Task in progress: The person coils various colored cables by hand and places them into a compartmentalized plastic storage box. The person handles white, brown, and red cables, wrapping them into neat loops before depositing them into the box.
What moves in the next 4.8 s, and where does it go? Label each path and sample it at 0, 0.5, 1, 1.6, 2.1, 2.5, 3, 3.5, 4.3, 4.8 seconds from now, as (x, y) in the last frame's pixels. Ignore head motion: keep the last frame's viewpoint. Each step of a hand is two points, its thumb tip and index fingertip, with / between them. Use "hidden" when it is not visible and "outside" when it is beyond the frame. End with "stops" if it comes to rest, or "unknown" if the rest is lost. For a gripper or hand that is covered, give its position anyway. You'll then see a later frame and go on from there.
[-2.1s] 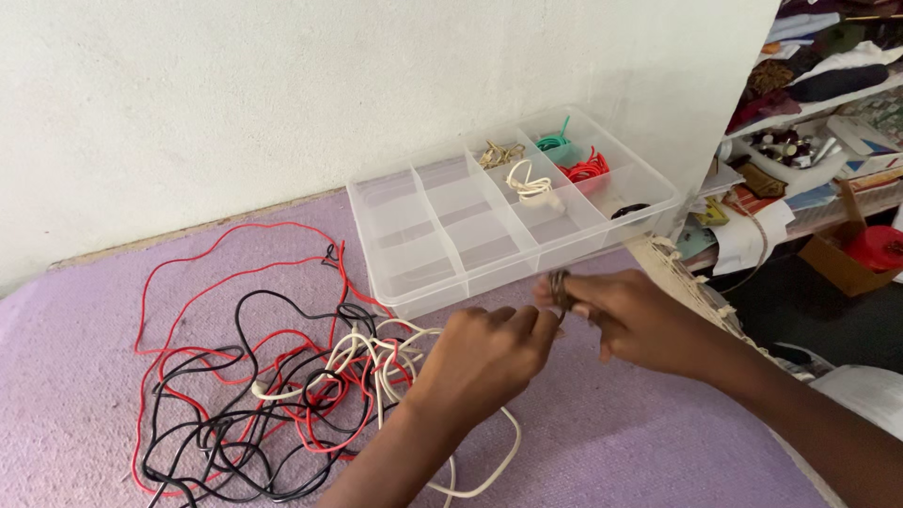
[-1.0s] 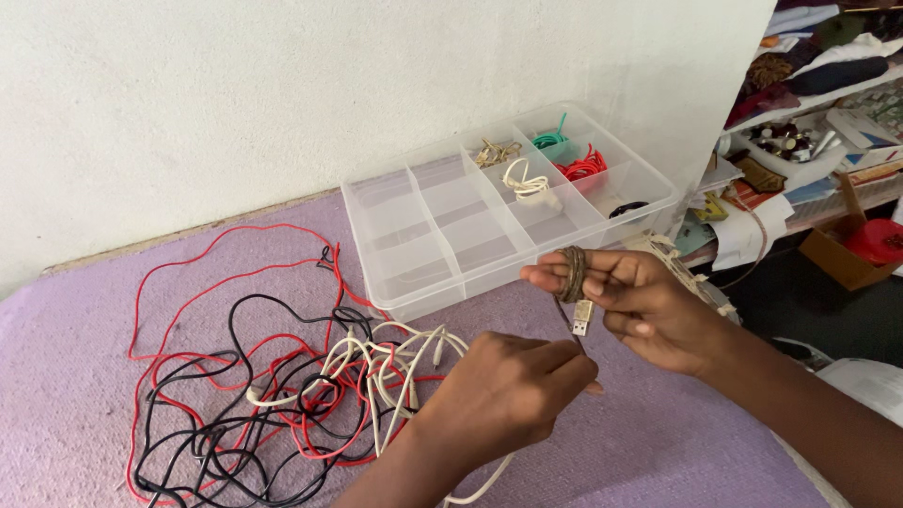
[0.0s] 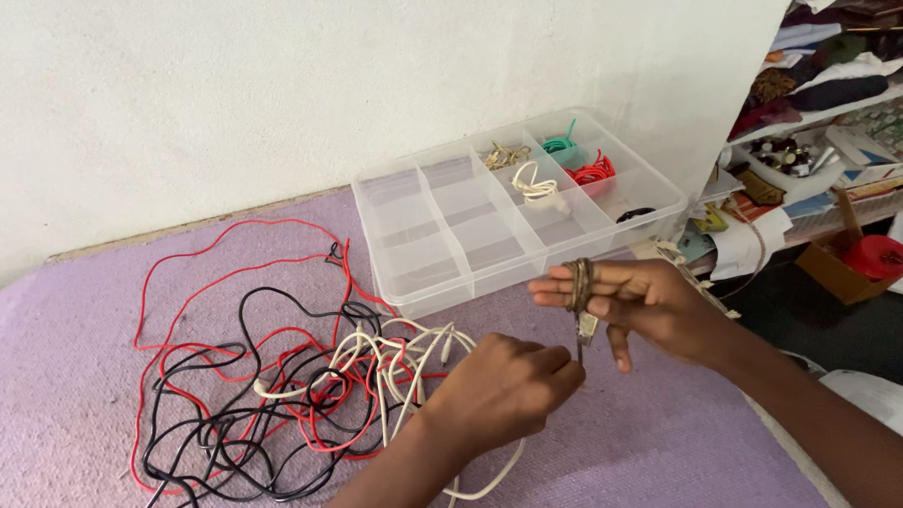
brown braided USB cable: (581, 288) (578, 303) (569, 343) (585, 384) (591, 285) (570, 284) (563, 318) (562, 340) (562, 337) (559, 331)
left hand: (551, 387)/(554, 384) (551, 396)/(556, 390) (532, 355)/(532, 350) (530, 338)/(542, 332) (552, 352)/(563, 322) (556, 355)/(558, 332) (565, 347)/(555, 337) (563, 364)/(529, 355) (563, 352)/(569, 334) (555, 340)/(561, 335)
right hand: (594, 300)/(557, 268) (589, 312)/(546, 286) (584, 364)/(579, 369) (608, 399)/(568, 399) (605, 299)/(566, 273) (579, 299)/(548, 264) (579, 341)/(579, 338) (565, 375)/(588, 366) (572, 358)/(551, 359) (567, 355)/(546, 347)

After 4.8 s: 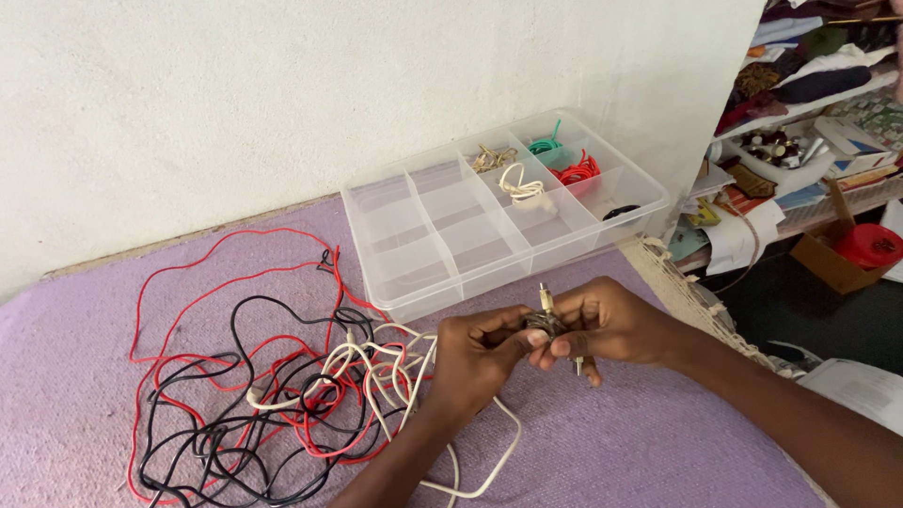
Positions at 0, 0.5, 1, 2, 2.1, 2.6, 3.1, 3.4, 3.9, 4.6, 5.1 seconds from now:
brown braided USB cable: (545, 323) (541, 319) (533, 313) (510, 296) (509, 296) (539, 326) (539, 323) (545, 327) (546, 320) (529, 322) (533, 322)
left hand: (540, 332)/(546, 327) (531, 324)/(534, 310) (532, 321)/(543, 321) (494, 296)/(508, 288) (490, 296)/(506, 288) (523, 326)/(523, 309) (517, 333)/(524, 323) (522, 338)/(528, 317) (526, 327)/(525, 306) (518, 314)/(494, 288) (519, 318)/(504, 289)
right hand: (552, 347)/(533, 340) (539, 340)/(531, 330) (546, 326)/(542, 308) (556, 309)/(549, 303) (565, 305)/(560, 298) (550, 310)/(553, 293) (538, 351)/(535, 316) (552, 340)/(543, 312) (551, 332)/(542, 312) (533, 334)/(522, 315) (542, 327)/(528, 309)

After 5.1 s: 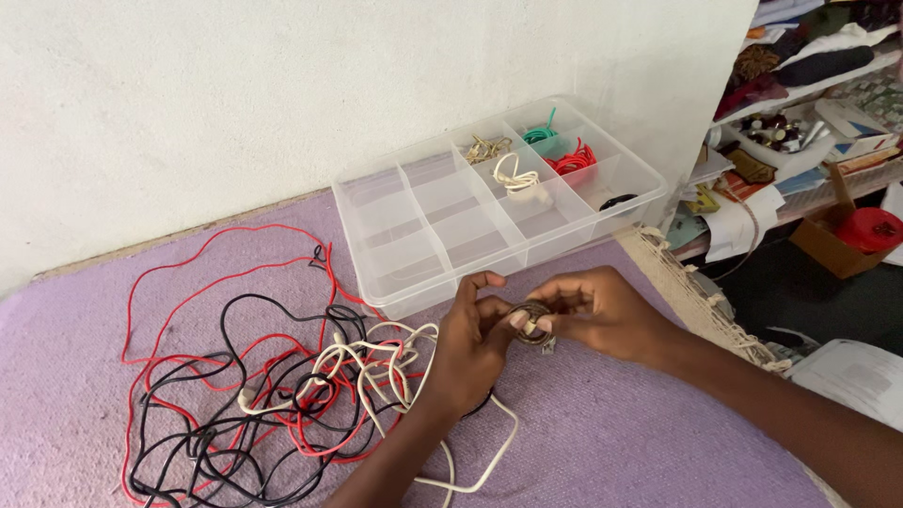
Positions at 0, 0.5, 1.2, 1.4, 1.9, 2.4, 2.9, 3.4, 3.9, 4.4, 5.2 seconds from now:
brown braided USB cable: (532, 322) (532, 318) (530, 315) (534, 310) (532, 310) (532, 306) (546, 249) (518, 117) (492, 141) (488, 137) (487, 158)
left hand: (518, 318)/(502, 288) (526, 318)/(518, 316) (504, 296)/(522, 306) (520, 313)/(509, 286) (505, 308)/(513, 290) (497, 296)/(505, 283) (488, 293)/(502, 286) (512, 312)/(525, 295) (520, 302)/(529, 294) (516, 302)/(526, 299) (511, 314)/(527, 306)
right hand: (542, 326)/(527, 308) (546, 322)/(531, 303) (544, 319)/(532, 298) (541, 320)/(531, 297) (546, 310)/(531, 290) (550, 311)/(538, 286) (565, 251)/(558, 234) (529, 112)/(536, 115) (495, 134)/(513, 137) (488, 129)/(482, 124) (496, 155)/(486, 155)

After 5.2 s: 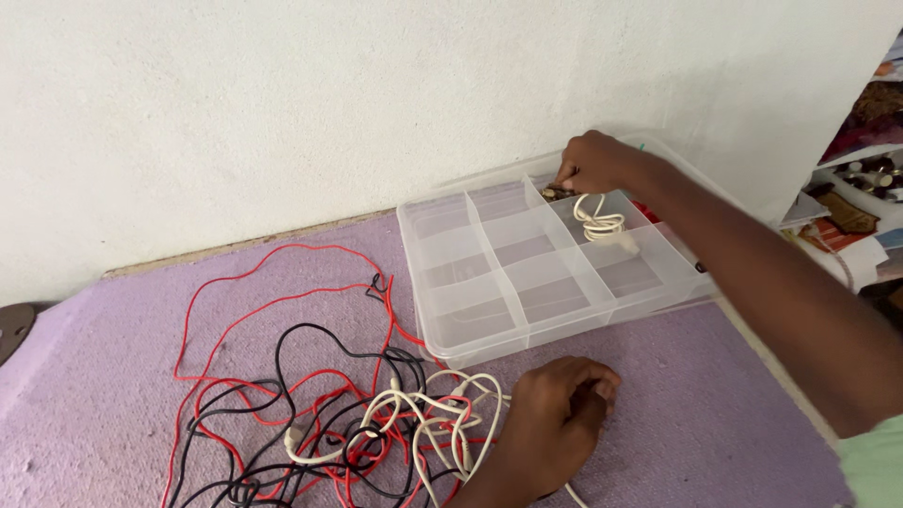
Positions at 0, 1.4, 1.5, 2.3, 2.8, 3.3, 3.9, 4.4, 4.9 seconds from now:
brown braided USB cable: (559, 192) (559, 182) (560, 183) (563, 179) (558, 177) (548, 183) (564, 196) (541, 189) (557, 185)
left hand: (593, 394)/(613, 386) (602, 397)/(615, 389) (603, 397)/(615, 389) (603, 402)/(615, 392) (609, 400)/(619, 393) (608, 399)/(621, 392) (606, 402)/(619, 396) (602, 410)/(616, 404) (602, 410)/(617, 401)
right hand: (569, 189)/(557, 187) (554, 179)/(557, 171) (551, 186)/(552, 176) (563, 153)/(565, 149) (576, 163)/(567, 163) (554, 187)/(544, 184) (565, 190)/(565, 195) (552, 204)/(548, 193) (546, 166)/(566, 164)

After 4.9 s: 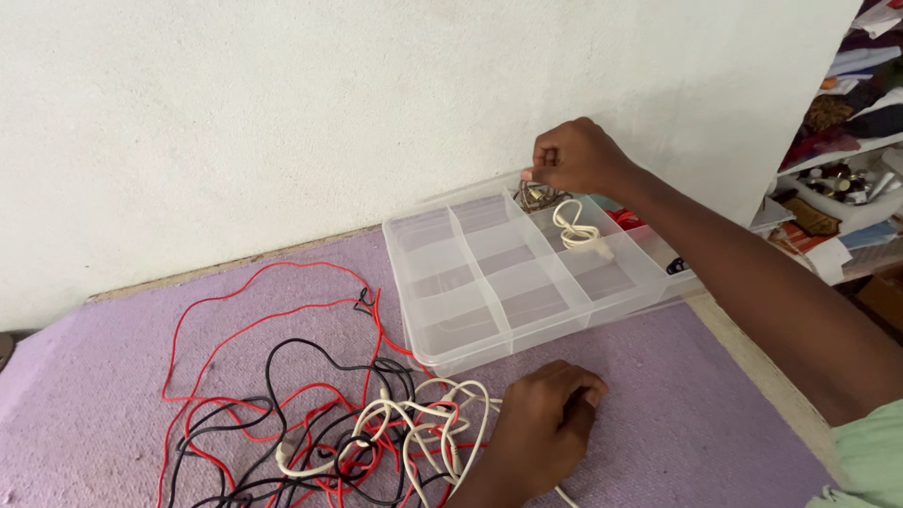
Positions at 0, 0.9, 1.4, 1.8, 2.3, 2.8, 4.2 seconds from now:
right hand: (526, 178)/(545, 175) (517, 181)/(522, 181) (550, 202)/(552, 209) (564, 175)/(546, 179) (572, 206)/(536, 204) (577, 195)/(540, 209) (521, 196)/(536, 190)

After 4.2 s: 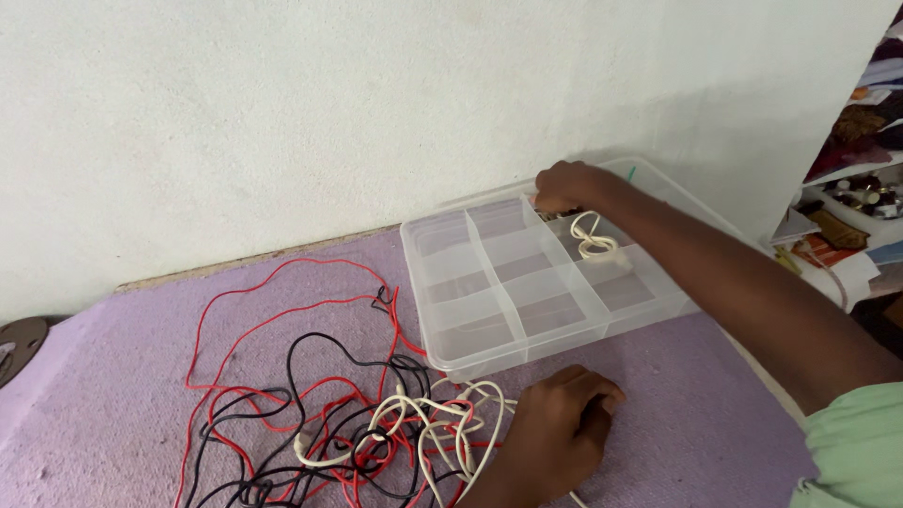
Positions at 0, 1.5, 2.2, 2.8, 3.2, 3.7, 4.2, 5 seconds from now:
long white cable: (433, 416) (433, 416) (433, 416) (525, 457) (494, 435) (548, 454) (550, 462) (566, 472)
left hand: (604, 408)/(617, 401) (609, 411)/(622, 400) (520, 370)/(531, 355) (535, 475)/(532, 427) (455, 351)/(472, 344) (551, 427)/(572, 396) (542, 439)/(593, 397) (562, 440)/(571, 399)
right hand: (536, 201)/(550, 195) (585, 175)/(576, 176) (570, 432)/(557, 421) (593, 444)/(589, 434) (637, 408)/(629, 405) (622, 403)/(585, 401) (619, 425)/(612, 432) (639, 411)/(604, 371)

